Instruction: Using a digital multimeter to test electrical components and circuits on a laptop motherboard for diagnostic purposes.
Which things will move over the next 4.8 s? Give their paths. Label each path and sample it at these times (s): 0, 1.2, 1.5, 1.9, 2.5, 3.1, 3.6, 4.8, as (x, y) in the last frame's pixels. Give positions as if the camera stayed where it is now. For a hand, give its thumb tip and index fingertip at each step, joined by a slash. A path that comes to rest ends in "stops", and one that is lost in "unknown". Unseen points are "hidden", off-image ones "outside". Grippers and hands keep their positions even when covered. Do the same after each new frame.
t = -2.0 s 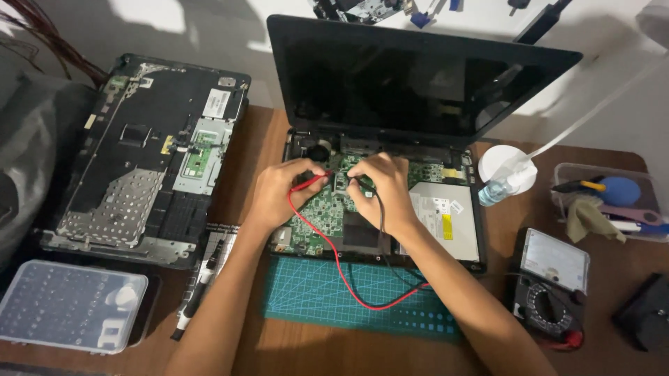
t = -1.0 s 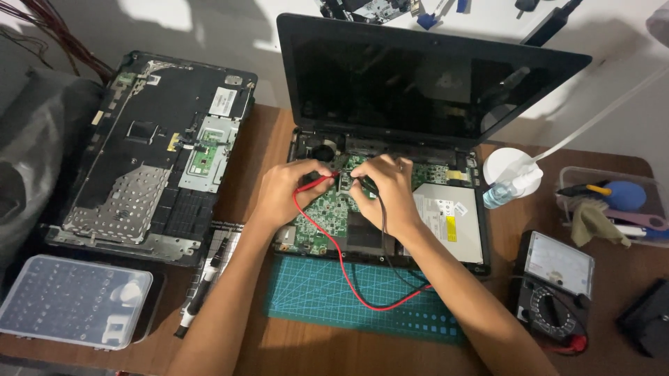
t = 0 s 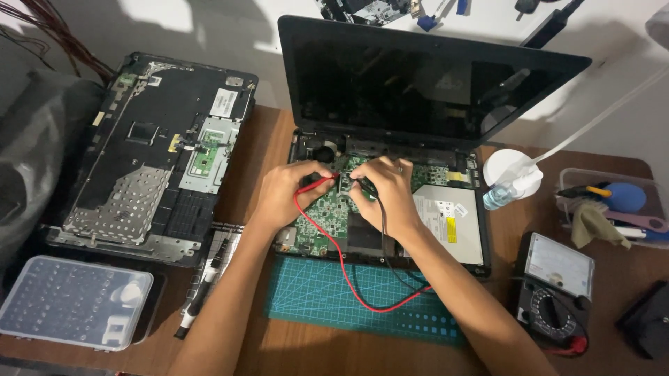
red multimeter probe with lead: (313, 185) (303, 191) (304, 191) (305, 192) (305, 192) (303, 198) stops
left hand: (334, 188)/(333, 179) (328, 200)/(320, 188) (329, 198)/(323, 188) (330, 199)/(324, 186) (331, 199)/(324, 187) (334, 207)/(327, 196) (335, 209)/(330, 198) (336, 207)/(334, 196)
right hand: (358, 183)/(354, 180) (350, 192)/(345, 192) (351, 192)/(344, 193) (351, 191)/(344, 193) (350, 193)/(344, 192) (358, 190)/(357, 194) (359, 194)/(359, 204) (354, 192)/(357, 203)

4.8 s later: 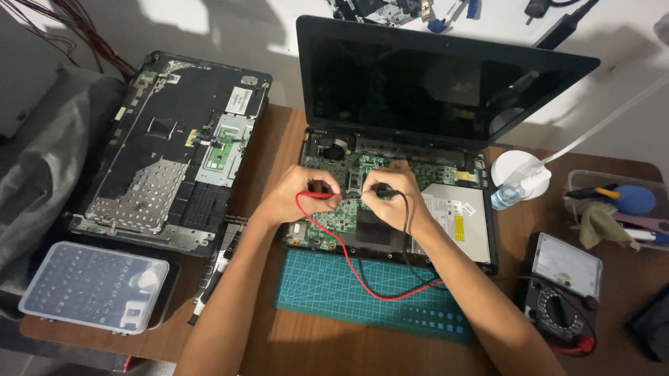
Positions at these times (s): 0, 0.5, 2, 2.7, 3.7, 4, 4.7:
red multimeter probe with lead: (319, 195) (324, 191) (326, 193) (329, 172) (348, 174) stops
black multimeter probe with lead: (383, 192) (395, 182) (400, 176) (398, 170) (398, 179) stops
left hand: (347, 204)/(344, 192) (351, 201)/(349, 190) (355, 201)/(352, 191) (357, 172)/(355, 163) (361, 180)/(364, 165) stops
right hand: (364, 189)/(367, 200) (379, 177)/(377, 189) (382, 173)/(373, 179) (383, 168)/(380, 160) (383, 173)/(385, 167) stops

